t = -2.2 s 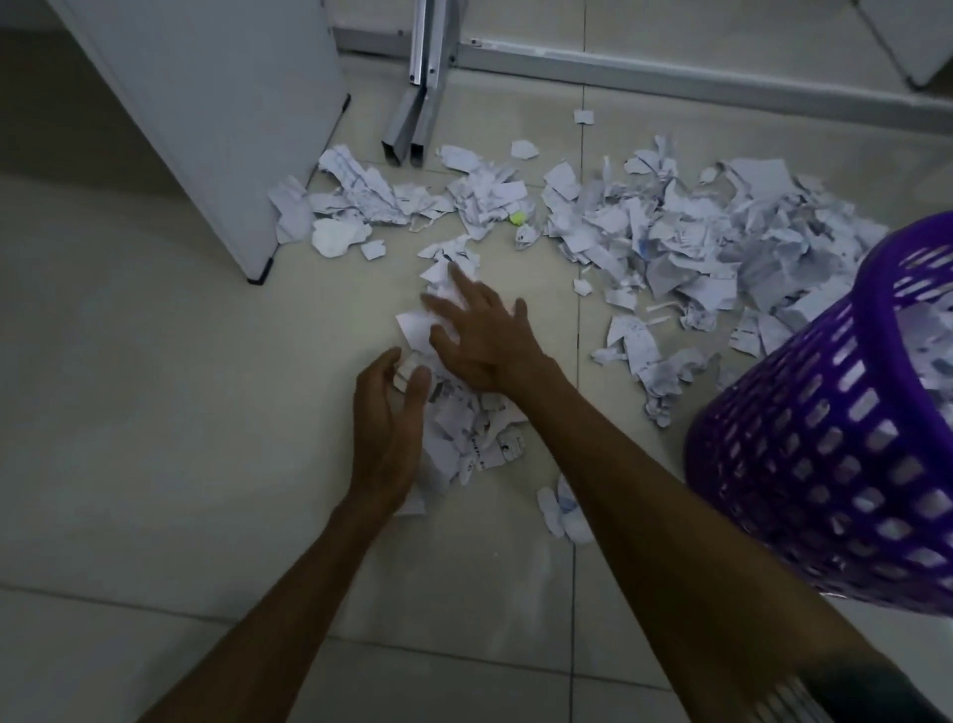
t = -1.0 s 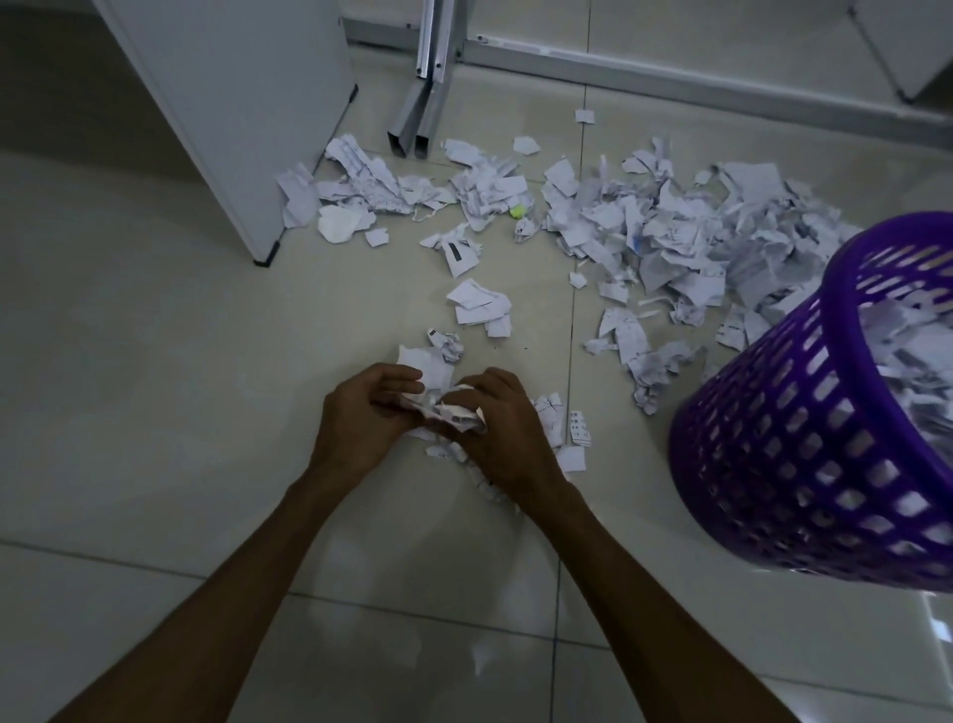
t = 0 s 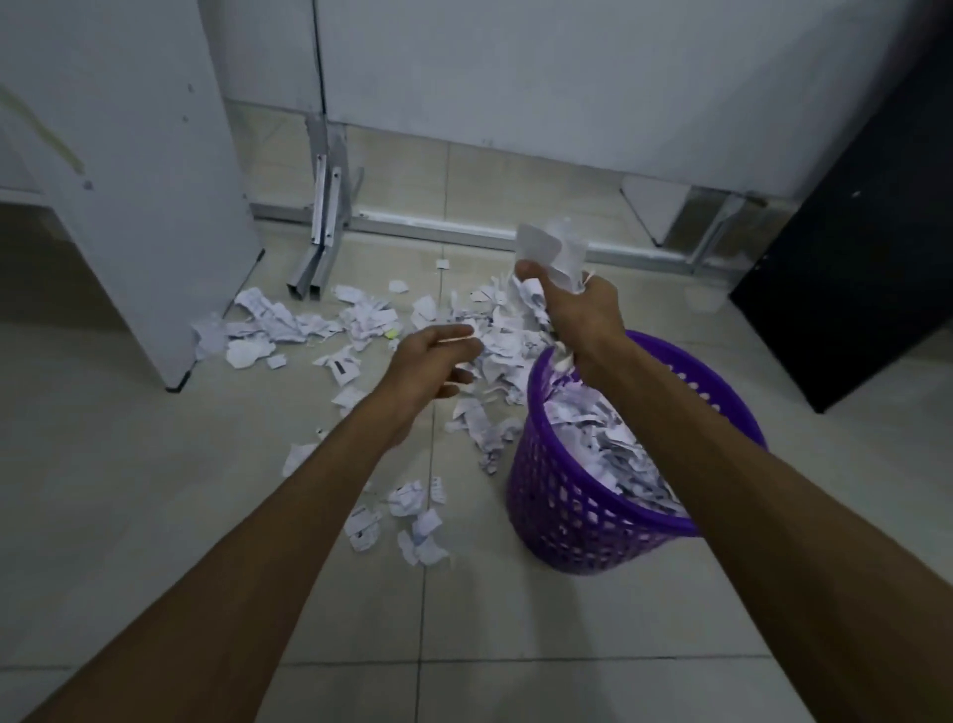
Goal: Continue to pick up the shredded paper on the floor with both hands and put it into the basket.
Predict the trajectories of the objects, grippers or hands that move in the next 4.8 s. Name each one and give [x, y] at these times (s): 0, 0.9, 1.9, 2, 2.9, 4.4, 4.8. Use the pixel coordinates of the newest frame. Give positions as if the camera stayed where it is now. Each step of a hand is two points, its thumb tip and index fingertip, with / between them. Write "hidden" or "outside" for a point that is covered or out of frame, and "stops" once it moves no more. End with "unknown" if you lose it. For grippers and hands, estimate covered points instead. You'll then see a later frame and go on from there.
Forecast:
handful of shredded white paper: [554, 261] [619, 432] hidden hidden hidden hidden hidden
handful of shredded white paper: hidden hidden hidden hidden [351, 483] [351, 471] [405, 364]
left hand: [488, 343]/[481, 332] [554, 390]/[535, 363] [449, 404]/[445, 392] [422, 417]/[418, 405] [321, 463]/[304, 434] [277, 456]/[279, 441] [312, 391]/[317, 379]
right hand: [531, 260]/[555, 280] [562, 464]/[556, 416] [504, 329]/[507, 312] [449, 351]/[452, 330] [323, 533]/[407, 446] [343, 479]/[342, 479] [372, 348]/[377, 362]

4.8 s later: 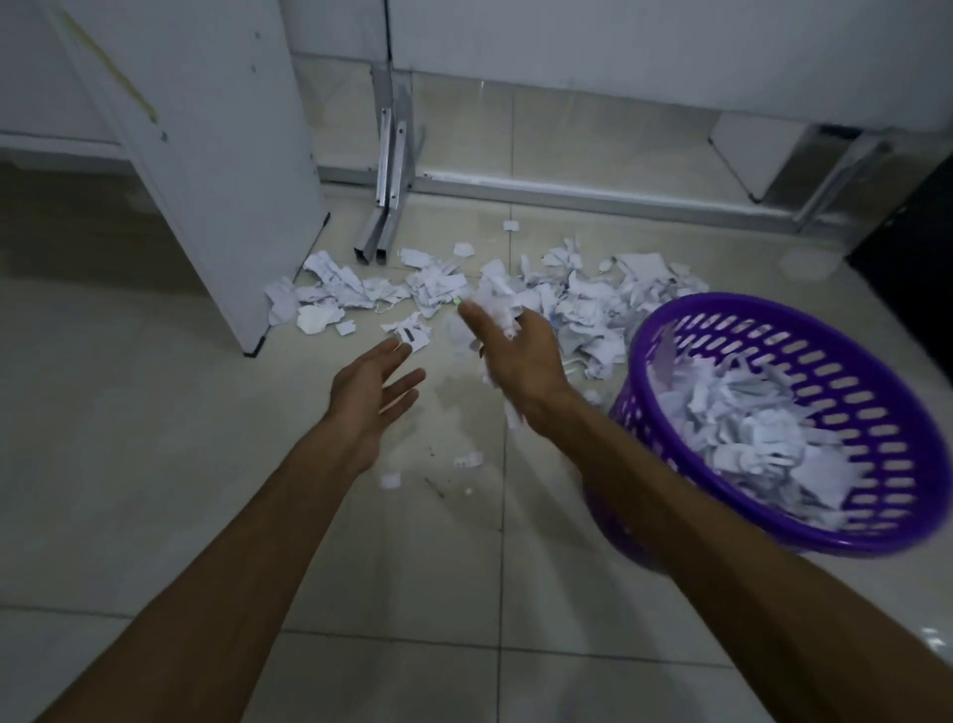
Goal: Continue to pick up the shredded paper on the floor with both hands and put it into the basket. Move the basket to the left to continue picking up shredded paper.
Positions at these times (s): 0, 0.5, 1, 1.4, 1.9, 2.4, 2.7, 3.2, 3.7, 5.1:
purple plastic basket: [762, 432] [762, 432] [735, 435] [702, 375] [379, 288] [288, 316] [295, 319] stops
handful of shredded white paper: [496, 325] [748, 287] [776, 422] hidden hidden hidden hidden hidden hidden hidden
handful of shredded white paper: hidden hidden hidden hidden hidden hidden [561, 315] [561, 315] [563, 329] [533, 341]
left hand: [389, 354]/[393, 342] [657, 346]/[645, 347] [689, 417]/[678, 418] [616, 355]/[629, 347] [264, 294]/[303, 274] [150, 298]/[213, 308] [314, 457]/[322, 448] [485, 439]/[437, 407] [479, 393]/[448, 370] [493, 365]/[485, 334]
right hand: [458, 306]/[463, 322] [711, 279]/[714, 282] [829, 358]/[875, 327] [868, 268]/[861, 284] [471, 165]/[478, 203] [389, 212]/[375, 240] [502, 308]/[504, 316] [509, 396]/[523, 366] [548, 345]/[561, 329] [549, 345]/[558, 344]

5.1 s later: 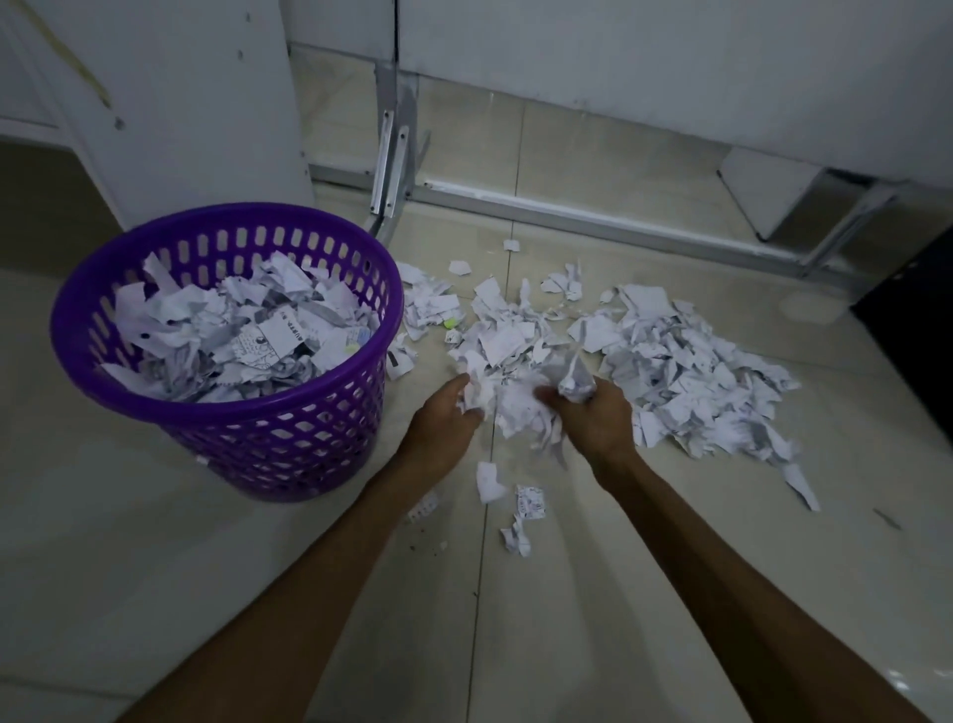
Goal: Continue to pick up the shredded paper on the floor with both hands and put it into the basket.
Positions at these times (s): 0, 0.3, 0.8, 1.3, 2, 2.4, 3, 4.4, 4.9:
handful of shredded white paper: [521, 388] [563, 331] [293, 211] [207, 274] [261, 328] [232, 322] [232, 322] hidden hidden
left hand: [475, 410]/[468, 372] [537, 317]/[516, 272] [243, 208]/[223, 145] [177, 269]/[159, 214] [136, 264]/[137, 230] [143, 265]/[136, 231] [133, 272]/[125, 228] [275, 614]/[254, 530] [330, 564]/[296, 506]
right hand: [538, 391]/[548, 389] [569, 313]/[588, 310] [321, 193]/[355, 188] [183, 241]/[261, 200] [230, 365]/[272, 348] [228, 272]/[268, 288] [258, 288]/[265, 283] [397, 520]/[411, 490] [444, 517]/[502, 468]

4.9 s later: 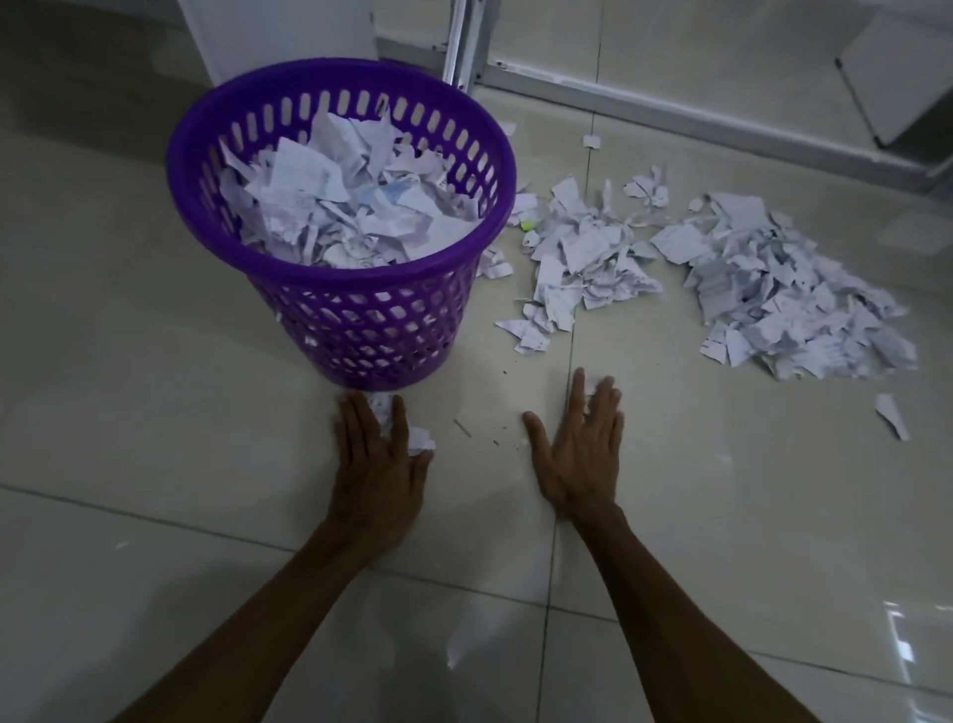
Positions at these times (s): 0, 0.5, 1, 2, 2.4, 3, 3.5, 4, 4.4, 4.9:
handful of shredded white paper: [578, 268] [591, 259] [588, 319] [566, 361] [596, 342] [691, 187] [463, 10] [347, 102] [364, 185] [387, 235]
left hand: [424, 448]/[390, 396] [526, 403]/[488, 356] [531, 375]/[511, 326] [554, 369]/[553, 352] [568, 353]/[574, 332] [649, 194]/[667, 139] [418, 8]/outside [298, 81]/[300, 27] [293, 124]/[310, 76] [288, 97]/[285, 65]
right hand: [530, 415]/[587, 374] [556, 296]/[586, 259] [569, 337]/[567, 325] [583, 380]/[590, 386] [602, 343]/[603, 348] [698, 174]/[690, 186] outside/[484, 10] [348, 71]/[401, 41] [334, 195]/[334, 162] [358, 273]/[368, 247]

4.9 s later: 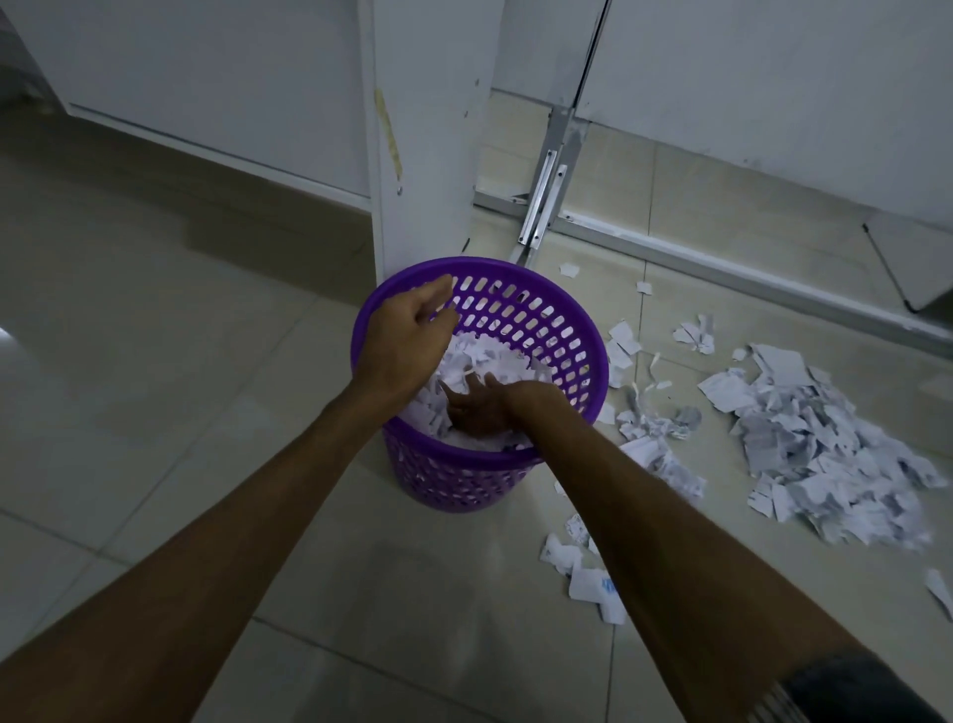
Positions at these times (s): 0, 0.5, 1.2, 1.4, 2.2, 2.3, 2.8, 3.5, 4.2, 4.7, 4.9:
handful of shredded white paper: hidden hidden [650, 452] [650, 452] [634, 514] [631, 519] [614, 536] [702, 472] [626, 251] [486, 330] [468, 334]
left hand: [444, 305]/[441, 276] [472, 276]/[478, 307] [633, 457]/[630, 437] [605, 456]/[594, 433] [621, 499]/[599, 452] [614, 517]/[593, 459] [595, 574]/[590, 486] [624, 510]/[628, 454] [513, 286]/[519, 249] [386, 305]/[406, 269] [388, 295]/[399, 264]
right hand: [453, 411]/[459, 383] [489, 360]/[485, 330] [671, 468]/[687, 439] [662, 440]/[691, 412] [628, 507]/[633, 458] [626, 529]/[634, 463] [606, 578]/[615, 491] [672, 486]/[669, 489] [591, 271]/[584, 271] [476, 341]/[500, 283] [475, 334]/[482, 284]

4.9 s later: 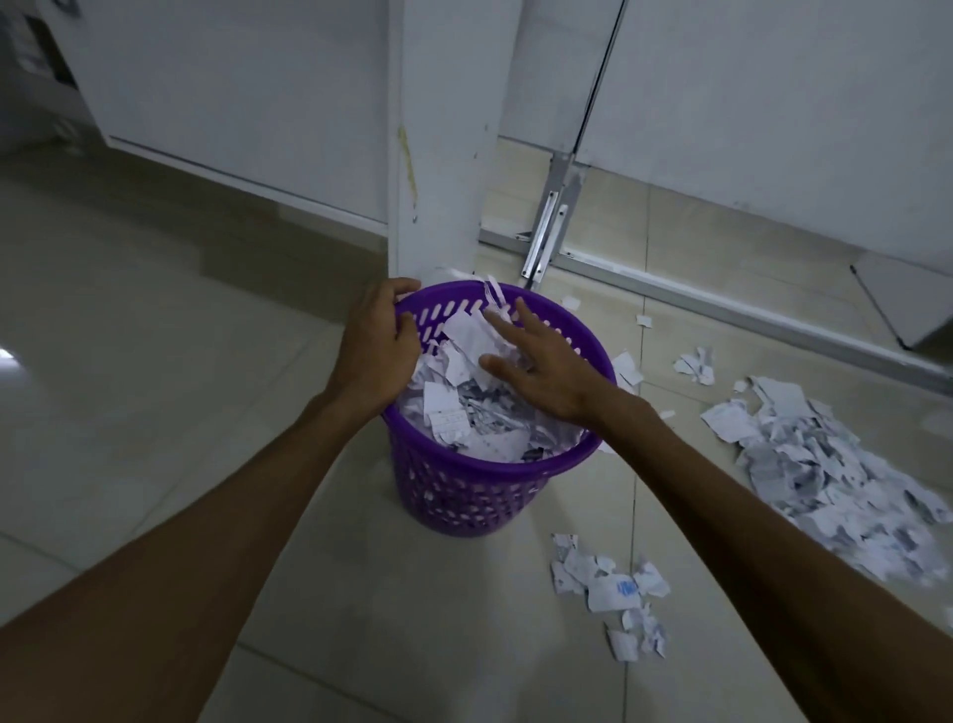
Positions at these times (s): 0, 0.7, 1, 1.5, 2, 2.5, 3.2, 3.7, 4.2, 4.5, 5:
handful of shredded white paper: [612, 593] [612, 593] [612, 593] [612, 593] [612, 593] [585, 574] [568, 570] [554, 577] [571, 571] [635, 553] [685, 422]
left hand: [402, 314]/[413, 286] [407, 296]/[408, 281] [405, 299]/[408, 285] [493, 285]/[482, 267] [711, 481]/[719, 461] [550, 597]/[537, 541] [529, 586]/[546, 537] [552, 566]/[548, 554] [558, 562]/[548, 551] [580, 559]/[588, 544] [695, 415]/[728, 408]
right hand: [484, 353]/[491, 307] [449, 425]/[459, 397] [443, 421]/[458, 394] [538, 333]/[531, 311] [625, 584]/[672, 526] [576, 615]/[626, 524] [585, 566]/[583, 534] [544, 597]/[558, 532] [574, 569]/[571, 563] [639, 541]/[628, 534] [721, 400]/[693, 408]

